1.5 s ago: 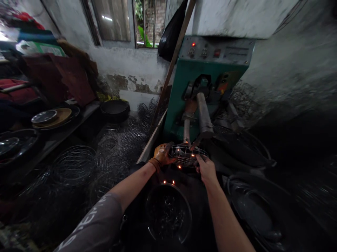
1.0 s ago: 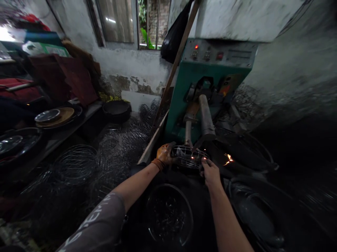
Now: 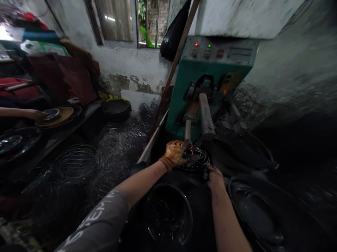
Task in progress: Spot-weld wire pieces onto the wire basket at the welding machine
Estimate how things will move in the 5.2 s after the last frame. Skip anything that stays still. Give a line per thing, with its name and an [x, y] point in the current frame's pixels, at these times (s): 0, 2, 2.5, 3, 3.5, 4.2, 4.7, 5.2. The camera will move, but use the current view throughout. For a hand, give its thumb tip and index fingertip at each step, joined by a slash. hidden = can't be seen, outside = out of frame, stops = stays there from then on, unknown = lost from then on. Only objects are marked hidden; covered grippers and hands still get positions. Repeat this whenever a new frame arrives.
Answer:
left hand: [189, 160]/[186, 143] [179, 161]/[177, 140] [175, 160]/[174, 144] [183, 162]/[181, 144] [179, 161]/[176, 141] [176, 161]/[173, 145] [181, 162]/[180, 146] [181, 162]/[179, 142]
right hand: [204, 161]/[207, 167] [210, 162]/[209, 165] [201, 159]/[201, 161] unknown

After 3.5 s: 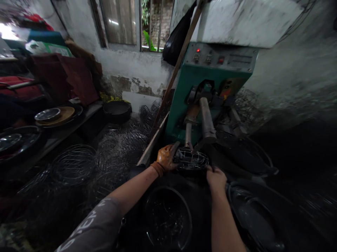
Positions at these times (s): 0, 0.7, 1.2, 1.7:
right hand: [211, 165]/[210, 167] [204, 160]/[205, 161] [207, 162]/[205, 164] [210, 164]/[209, 168]

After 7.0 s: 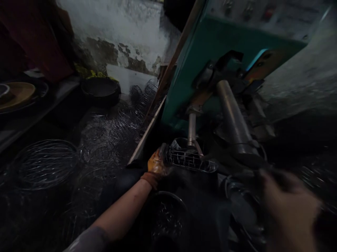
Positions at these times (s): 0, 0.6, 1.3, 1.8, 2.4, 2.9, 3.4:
round wire basket: [191, 159] [193, 163] [191, 161] [192, 161] [199, 161] [203, 166] [198, 163]
left hand: [174, 167]/[164, 145] [173, 164]/[169, 147] [176, 164]/[172, 149] [177, 164]/[173, 149] [187, 167]/[185, 148] [193, 169]/[189, 152] [186, 171]/[182, 147]
right hand: [258, 170]/[264, 163] [220, 177]/[213, 175] [212, 166]/[211, 165] [213, 165]/[210, 164] [216, 167]/[213, 170] unknown

